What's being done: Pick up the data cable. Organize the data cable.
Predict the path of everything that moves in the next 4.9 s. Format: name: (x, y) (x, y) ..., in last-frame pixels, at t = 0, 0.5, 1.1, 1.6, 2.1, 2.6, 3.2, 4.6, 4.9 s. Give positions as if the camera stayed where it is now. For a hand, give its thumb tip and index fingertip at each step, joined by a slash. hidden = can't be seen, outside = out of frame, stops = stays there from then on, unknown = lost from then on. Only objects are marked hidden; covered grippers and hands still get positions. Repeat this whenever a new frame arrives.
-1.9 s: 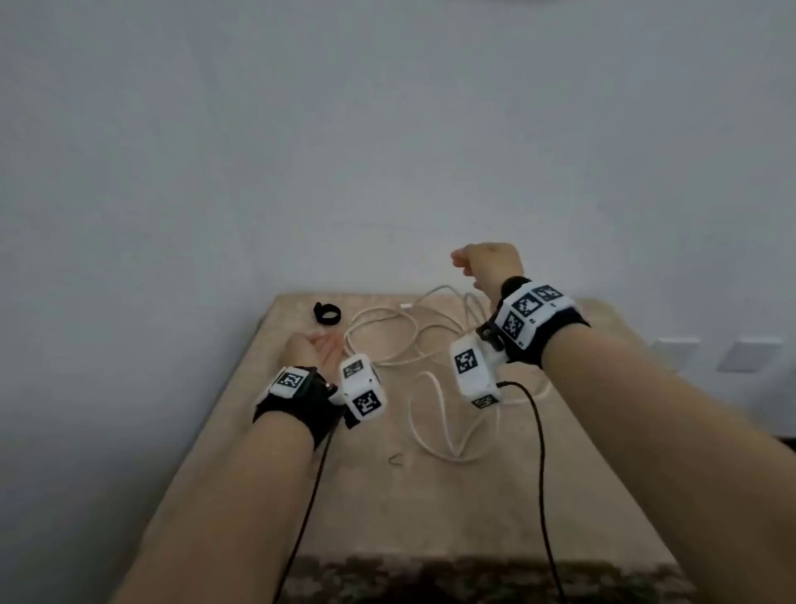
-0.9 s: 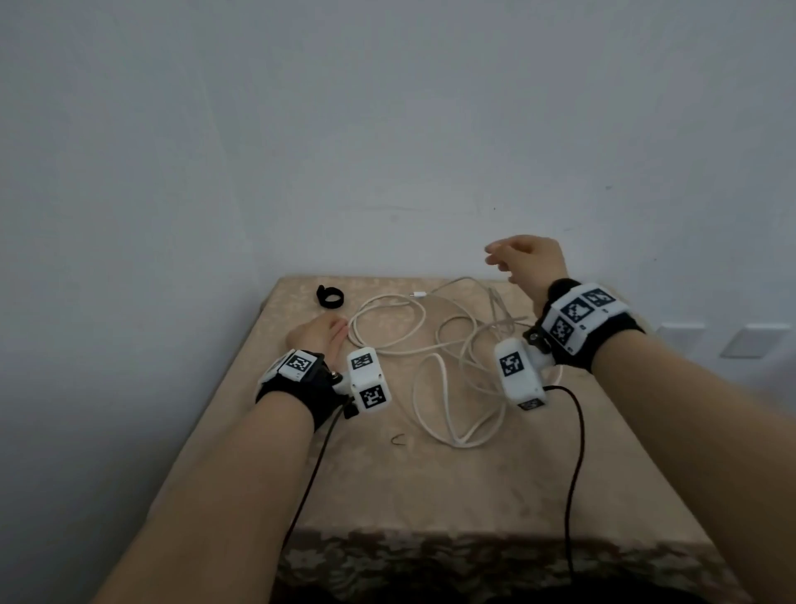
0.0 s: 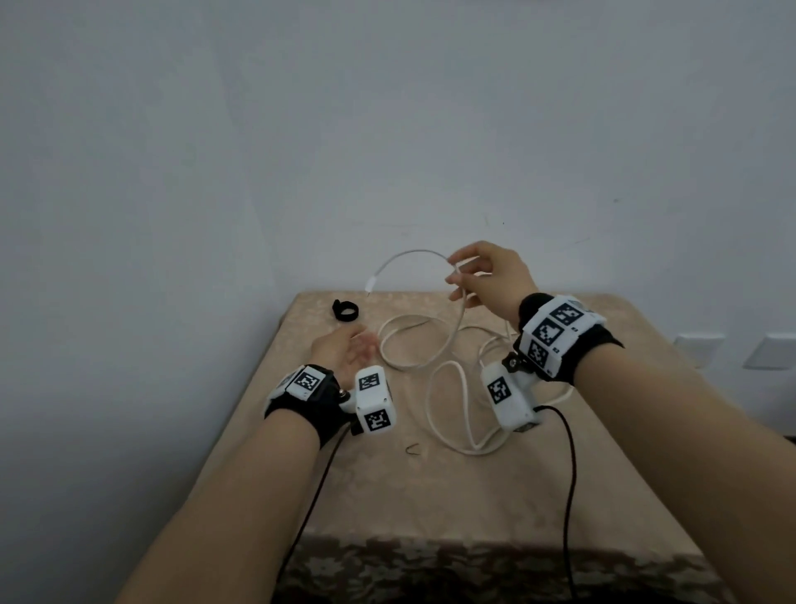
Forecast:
white data cable: (450, 346) (466, 329) (480, 286) (467, 275) (448, 269) (443, 269) (460, 269) (446, 281) (447, 278)
left hand: (364, 325)/(369, 328) (421, 209)/(434, 237) (399, 211)/(412, 222) (416, 210)/(414, 234) (351, 191)/(361, 200) (337, 209)/(340, 208) (383, 193)/(394, 215) (415, 212)/(414, 235) (424, 218)/(426, 242)
right hand: (454, 277)/(451, 264) (447, 232)/(438, 227) (450, 212)/(445, 226) (428, 214)/(428, 231) (442, 217)/(427, 216) (436, 240)/(418, 219) (450, 208)/(435, 199) (432, 222)/(418, 254) (445, 202)/(443, 239)

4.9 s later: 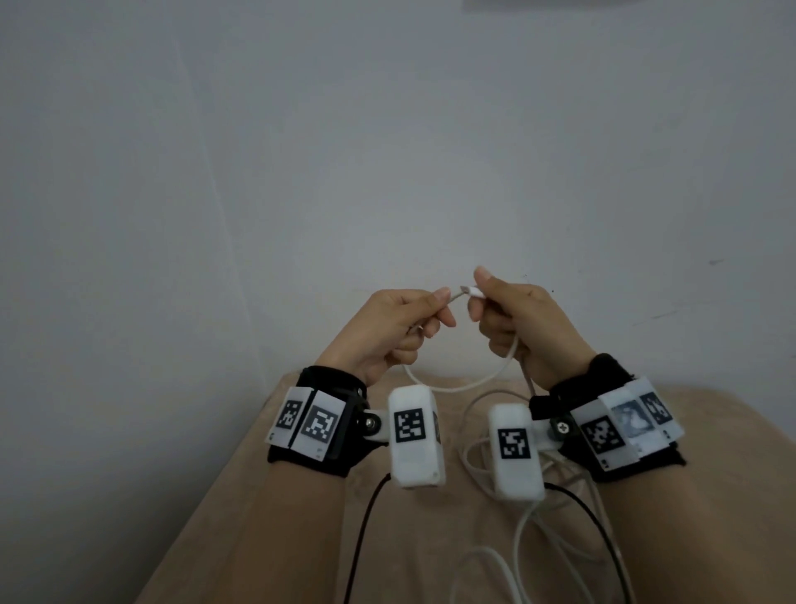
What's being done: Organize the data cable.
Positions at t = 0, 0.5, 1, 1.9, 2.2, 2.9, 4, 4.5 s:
white data cable: (483, 386) (482, 406) (480, 393) (483, 394) (482, 393) (469, 392) (459, 361) (466, 376)
left hand: (446, 289)/(450, 322) (459, 311)/(459, 309) (411, 286)/(422, 296) (419, 283)/(414, 312) (426, 288)/(456, 315) (421, 285)/(410, 316) (395, 264)/(393, 300) (413, 291)/(425, 326)
right hand: (476, 267)/(474, 319) (461, 281)/(487, 332) (474, 284)/(466, 329) (462, 285)/(449, 307) (465, 287)/(459, 315) (475, 275)/(455, 315) (467, 276)/(457, 298) (480, 277)/(480, 313)

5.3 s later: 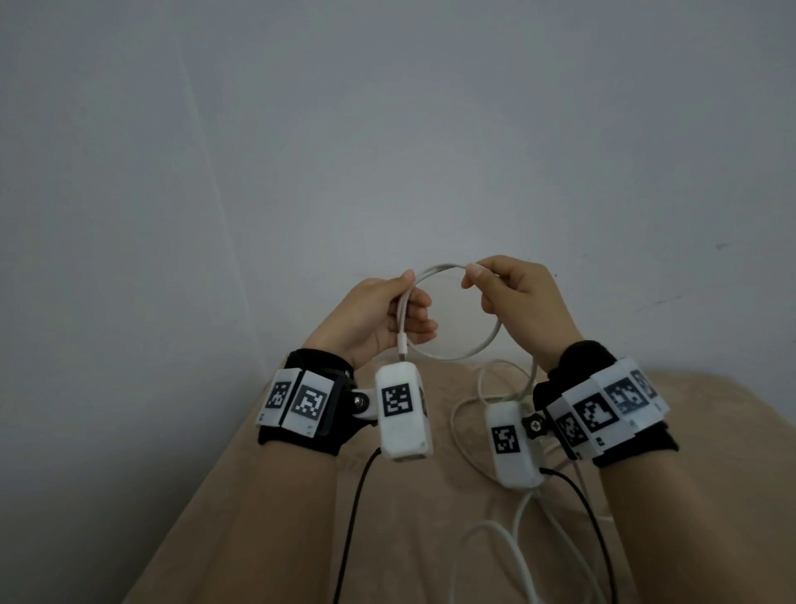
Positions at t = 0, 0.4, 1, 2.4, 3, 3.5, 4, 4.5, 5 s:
white data cable: (473, 356) (479, 380) (452, 342) (467, 346) (476, 387) (459, 351) (454, 338) (459, 347) (457, 375)
left hand: (414, 271)/(432, 305) (442, 272)/(438, 315) (397, 247)/(381, 280) (386, 257)/(394, 279) (452, 283)/(446, 338) (385, 249)/(374, 286) (366, 237)/(364, 273) (385, 259)/(399, 292) (455, 301)/(433, 327)
right hand: (473, 262)/(466, 289) (441, 292)/(442, 317) (500, 240)/(468, 276) (480, 261)/(474, 295) (441, 298)/(449, 335) (488, 260)/(472, 293) (453, 268)/(437, 289) (459, 281)/(452, 303) (431, 316)/(430, 335)

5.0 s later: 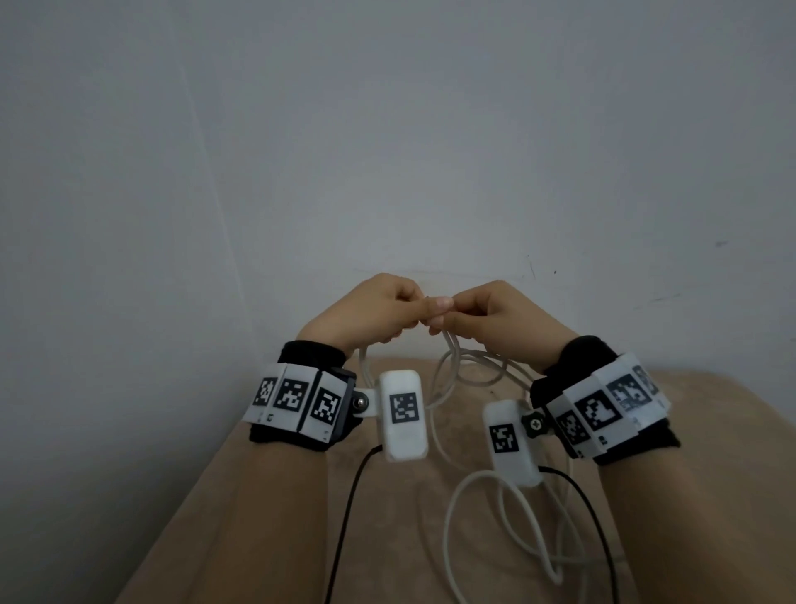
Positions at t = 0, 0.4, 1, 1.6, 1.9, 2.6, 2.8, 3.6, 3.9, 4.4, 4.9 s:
white data cable: (455, 371) (451, 367) (447, 363) (444, 360) (430, 365) (429, 374) (435, 364) (439, 360) (445, 344) (435, 330) (427, 319)
left hand: (454, 297)/(432, 323) (404, 265)/(393, 296) (377, 257)/(370, 286) (354, 246)/(347, 277) (347, 235)/(341, 266) (323, 227)/(325, 258) (327, 240)/(326, 269) (349, 236)/(343, 268) (395, 219)/(382, 252) (366, 215)/(362, 248) (344, 216)/(355, 245)
right hand: (429, 312)/(428, 331) (445, 326)/(444, 322) (486, 286)/(480, 299) (508, 273)/(496, 287) (483, 297)/(487, 332) (480, 345)/(481, 362) (515, 276)/(505, 291) (515, 279)/(514, 288) (453, 254)/(441, 256) (466, 271)/(444, 280) (432, 262)/(412, 258)

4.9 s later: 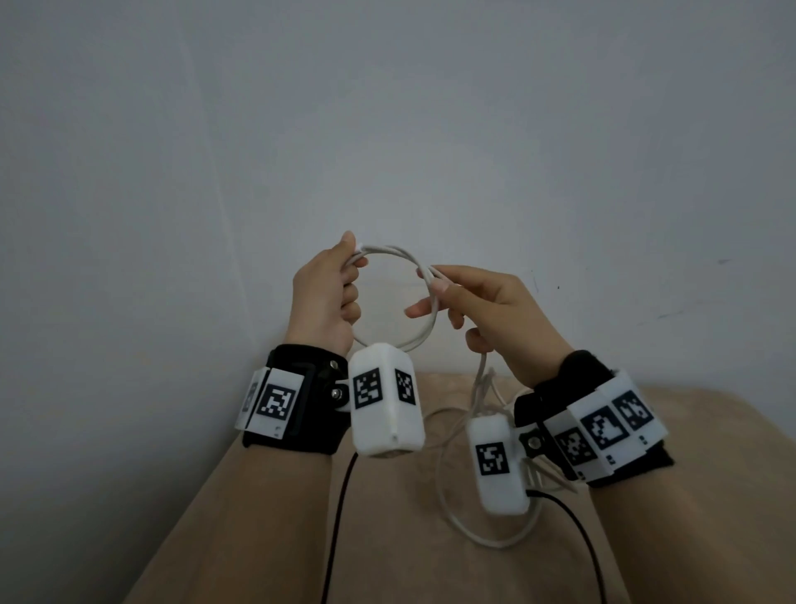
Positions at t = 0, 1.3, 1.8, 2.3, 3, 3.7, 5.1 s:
white data cable: (430, 334) (462, 358) (467, 392) (435, 350) (439, 343) (454, 359) (447, 367)
left hand: (350, 231)/(360, 259) (392, 282)/(420, 299) (434, 288)/(432, 334) (374, 248)/(373, 285) (372, 241)/(378, 277) (386, 271)/(407, 292) (367, 250)/(363, 288)
right hand: (436, 278)/(416, 274) (475, 274)/(453, 278) (446, 302)/(430, 320) (482, 264)/(454, 294) (463, 283)/(437, 302) (468, 285)/(451, 311) (504, 281)/(489, 273)

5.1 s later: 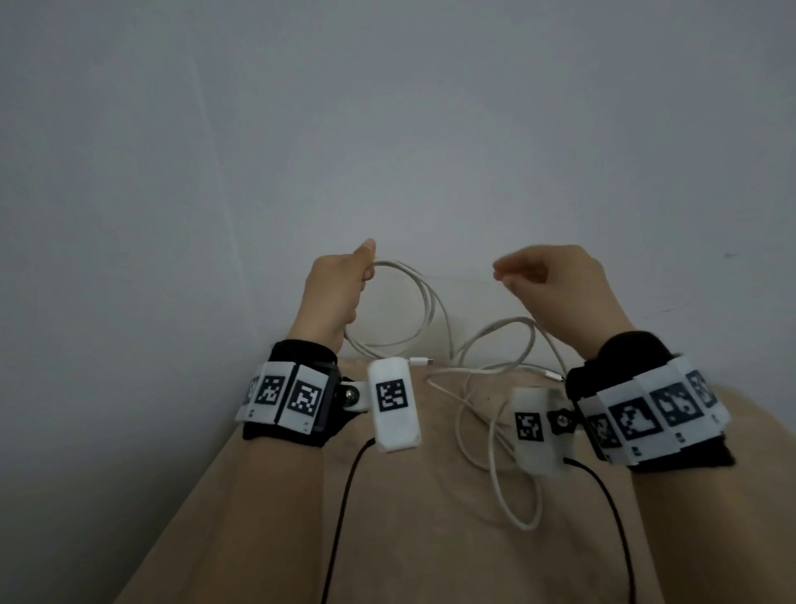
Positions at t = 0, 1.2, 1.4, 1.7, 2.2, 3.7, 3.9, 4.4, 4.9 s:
white data cable: (450, 359) (441, 333) (441, 329) (449, 329) (449, 341) (448, 341) (436, 321) (444, 320) (449, 359)
left hand: (371, 240)/(366, 277) (359, 227)/(356, 264) (359, 227)/(359, 264) (371, 237)/(371, 273) (386, 253)/(387, 283) (392, 242)/(377, 281) (357, 227)/(349, 267) (364, 232)/(364, 271) (382, 242)/(406, 304)
right hand: (509, 272)/(494, 264) (452, 279)/(425, 285) (440, 281)/(426, 296) (463, 268)/(454, 295) (469, 276)/(467, 299) (485, 247)/(440, 291) (461, 271)/(445, 292) (449, 281)/(441, 303) (443, 311)/(450, 339)

